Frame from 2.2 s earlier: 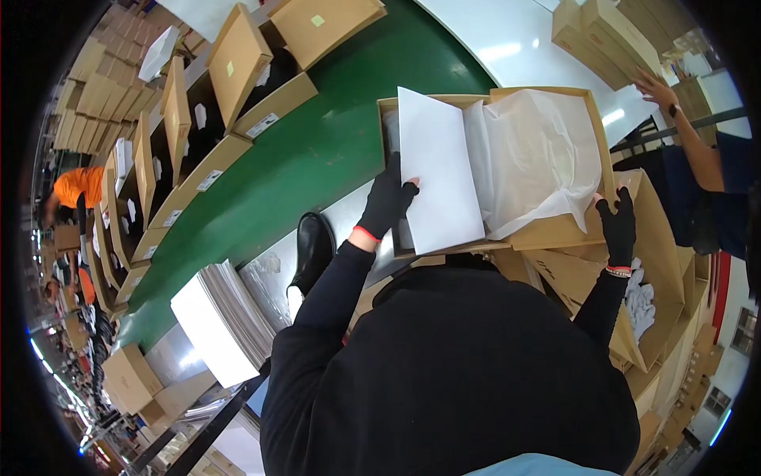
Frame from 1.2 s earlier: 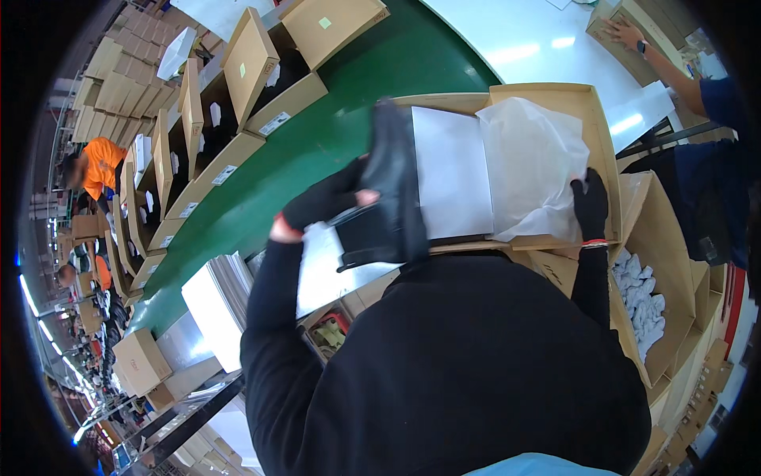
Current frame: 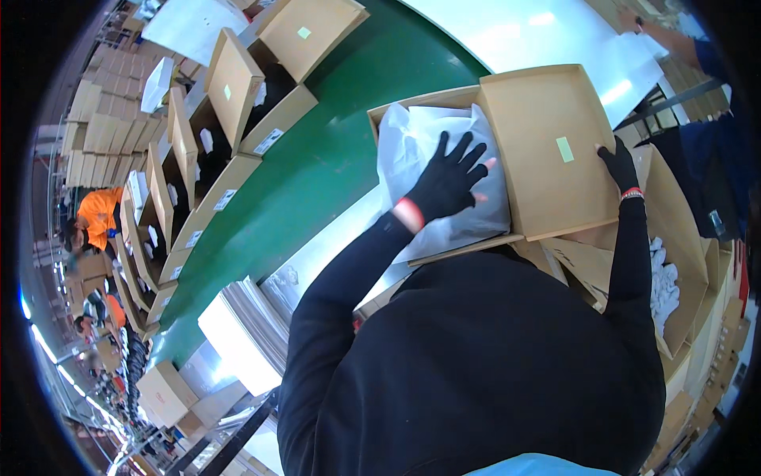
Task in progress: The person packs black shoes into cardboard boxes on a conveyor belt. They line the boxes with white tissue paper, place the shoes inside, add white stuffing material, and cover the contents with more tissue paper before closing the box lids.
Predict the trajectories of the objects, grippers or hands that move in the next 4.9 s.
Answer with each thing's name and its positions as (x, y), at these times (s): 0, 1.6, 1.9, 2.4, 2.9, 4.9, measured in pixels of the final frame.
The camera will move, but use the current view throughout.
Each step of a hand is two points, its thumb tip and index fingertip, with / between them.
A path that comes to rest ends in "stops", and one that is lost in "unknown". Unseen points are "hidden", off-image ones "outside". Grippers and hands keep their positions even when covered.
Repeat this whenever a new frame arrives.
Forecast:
cardboard shoe box: (493, 167) (583, 64) (575, 48) (578, 44) (578, 44) hidden
cardboard shoe box: (283, 81) (283, 81) (276, 86) (374, 134) (392, 170) (360, 239)
black ankle boot: hidden hidden hidden (315, 158) (332, 169) (278, 302)
black ankle boot: hidden hidden (269, 89) (269, 89) (391, 170) (316, 294)
left hand: (482, 199)/(491, 159) (388, 178)/(365, 157) (291, 125)/(278, 108) (375, 201)/(378, 194) (383, 197)/(355, 169) (273, 451)/(263, 442)
right hand: (599, 145)/(608, 134) (584, 91)/(585, 60) (572, 74)/(578, 49) (493, 18)/outside (433, 205)/(417, 185) (332, 273)/(339, 277)

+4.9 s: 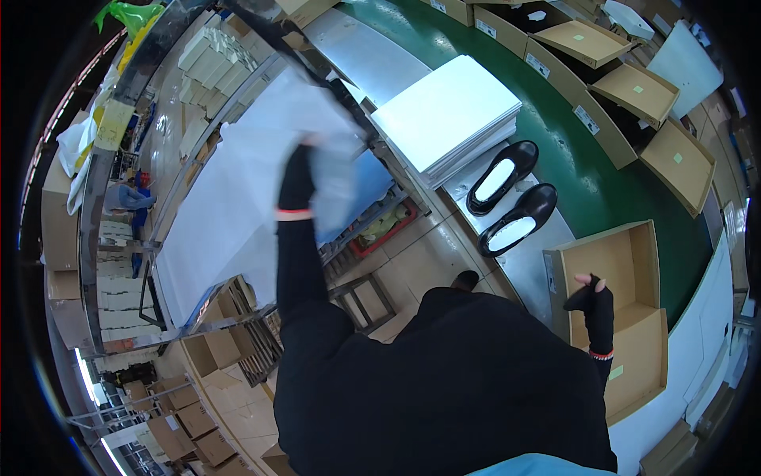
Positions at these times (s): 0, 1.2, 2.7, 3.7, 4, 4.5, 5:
cardboard shoe box: (612, 307) (626, 340) stops
black ankle boot: (502, 177) (502, 177) (502, 177) (502, 177) (502, 177) (502, 177) (526, 176)
white tissue paper sheet: (303, 161) (665, 334) (665, 326) (659, 315) (643, 329) (659, 366) (659, 366)
left hand: (314, 147)/(328, 133) (615, 202)/(630, 206) (586, 256)/(599, 233) (575, 298)/(585, 285) (595, 285)/(599, 275) (548, 217)/(556, 196) (513, 143)/(495, 144)
right hand: (593, 281)/(575, 276) (606, 447)/(609, 436) (603, 394)/(627, 390) (584, 335)/(620, 301) (586, 327)/(616, 295) (581, 352)/(613, 332) (582, 325)/(611, 296)

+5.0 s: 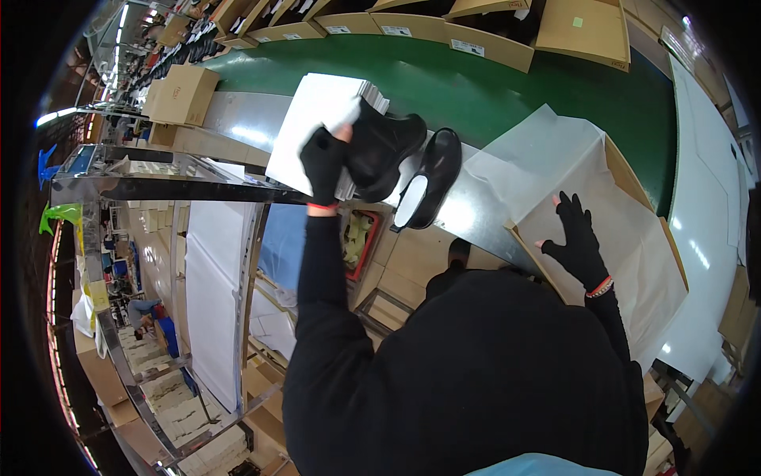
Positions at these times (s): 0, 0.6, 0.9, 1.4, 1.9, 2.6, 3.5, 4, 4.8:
cardboard shoe box: (601, 244) (601, 244) (616, 243) (607, 248) (596, 239) (597, 259) stops
black ankle boot: (380, 146) (601, 215) (602, 220) (612, 191) (612, 191) hidden hidden hidden hidden
white divider sheet: hidden hidden hidden hidden hidden (403, 111) (309, 131) (303, 122) (619, 227)
white tissue paper sheet: (577, 220) (577, 220) (577, 220) (577, 220) (577, 220) (613, 241) (590, 250) (599, 254) (623, 300)
left hand: (347, 130)/(341, 140) (534, 163)/(530, 153) (526, 227)/(539, 200) (497, 187)/(492, 182) (492, 146)/(513, 180) (585, 288)/(597, 283) (293, 135)/(266, 134) (266, 120)/(257, 125) (586, 207)/(592, 178)
right hand: (543, 243)/(559, 196) (610, 221)/(590, 213) (609, 222)/(594, 212) (554, 274)/(560, 249) (603, 276)/(603, 261) (602, 249)/(605, 227) (616, 239)/(631, 216) (659, 239)/(670, 230) (644, 339)/(656, 344)

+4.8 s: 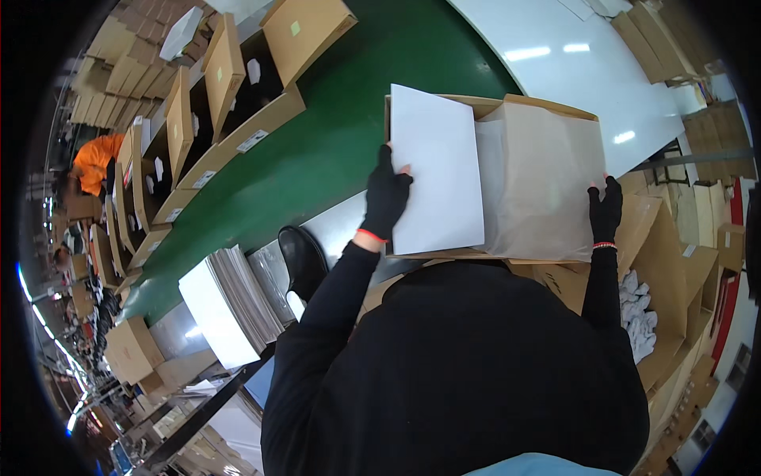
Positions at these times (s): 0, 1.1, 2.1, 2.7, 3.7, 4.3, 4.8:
cardboard shoe box: (490, 178) (490, 178) (490, 178) (518, 170) (618, 102) stops
cardboard shoe box: (271, 81) (271, 81) (271, 81) (271, 81) (271, 81) (295, 71) (395, 163)
black ankle boot: (303, 268) (407, 201) hidden hidden hidden hidden hidden
white divider sheet: (436, 170) (462, 178) (462, 178) hidden hidden hidden hidden
white tissue paper sheet: (541, 178) (535, 177) (447, 192) (467, 178) hidden hidden hidden
left hand: (414, 171)/(397, 142) (395, 215)/(383, 180) (415, 251)/(406, 230) (406, 94)/(387, 77) (428, 175)/(416, 164) (295, 110)/(295, 106) (353, 194)/(322, 182)
right hand: (592, 184)/(607, 174) (588, 178)/(582, 178) (480, 151)/(477, 129) (639, 154)/(645, 144) (617, 119)/(619, 109) (527, 139)/(532, 116) (539, 109)/(525, 99)

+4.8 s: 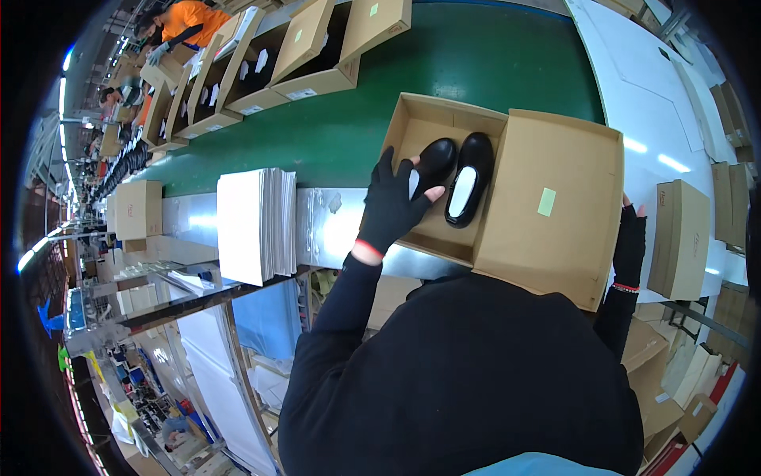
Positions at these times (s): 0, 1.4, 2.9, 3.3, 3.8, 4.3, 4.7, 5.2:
cardboard shoe box: (493, 190) (493, 215) (510, 223) stops
white tissue paper sheet: hidden hidden (215, 372) (204, 360) (222, 363) (260, 326) (440, 199) (518, 196)
left hand: (446, 196)/(422, 168) (244, 291)/(252, 294) (182, 355)/(183, 352) (182, 372)/(178, 362) (263, 373)/(272, 361) (212, 351)/(196, 348) (372, 186)/(353, 153) (367, 155)/(344, 156)
right hand: (625, 213)/(618, 197) (453, 290)/(448, 260) (427, 255)/(419, 237) (390, 251)/(391, 247) (287, 312)/(285, 300) (401, 186)/(413, 160) (659, 211)/(657, 211) (687, 244)/(687, 234)

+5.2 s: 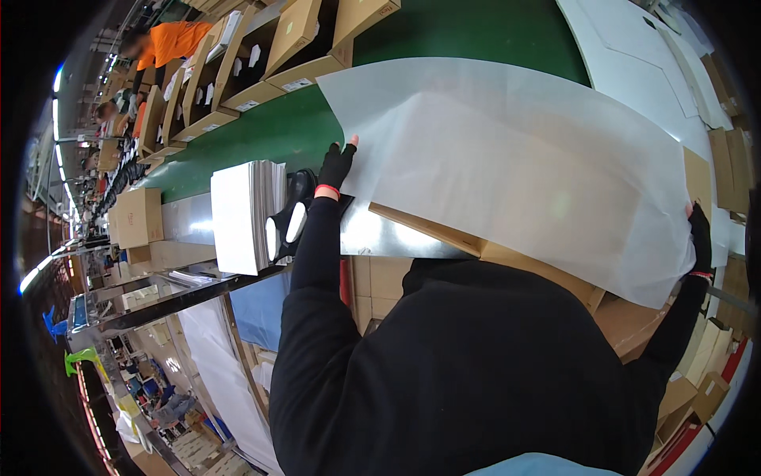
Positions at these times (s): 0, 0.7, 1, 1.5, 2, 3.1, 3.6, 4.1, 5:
cardboard shoe box: (499, 208) (499, 208) (499, 208) (499, 208) (529, 199) (539, 188) (539, 188) (539, 188) (547, 193)
black ankle boot: (289, 214) (289, 214) (289, 214) (289, 214) (289, 214) (289, 214) (290, 218) (281, 213) (517, 177)
white tissue paper sheet: (505, 167) (467, 164) (497, 182) (467, 165) (502, 192) (497, 177) (499, 175) (496, 181) (548, 205)
left hand: (352, 138)/(331, 141) (313, 130)/(306, 124) (342, 119)/(332, 106) (385, 190)/(385, 163) (432, 221)/(434, 194) (445, 236)/(442, 216) (279, 267)/(261, 263) (259, 223)/(245, 224) (453, 221)/(448, 195)
right hand: (690, 213)/(689, 203) (683, 257)/(688, 249) (691, 276)/(699, 269) (540, 230)/(542, 178) (466, 95)/(472, 79) (494, 224)/(496, 164) (481, 223)/(491, 168) (486, 208)/(498, 162) (529, 161)/(514, 163)

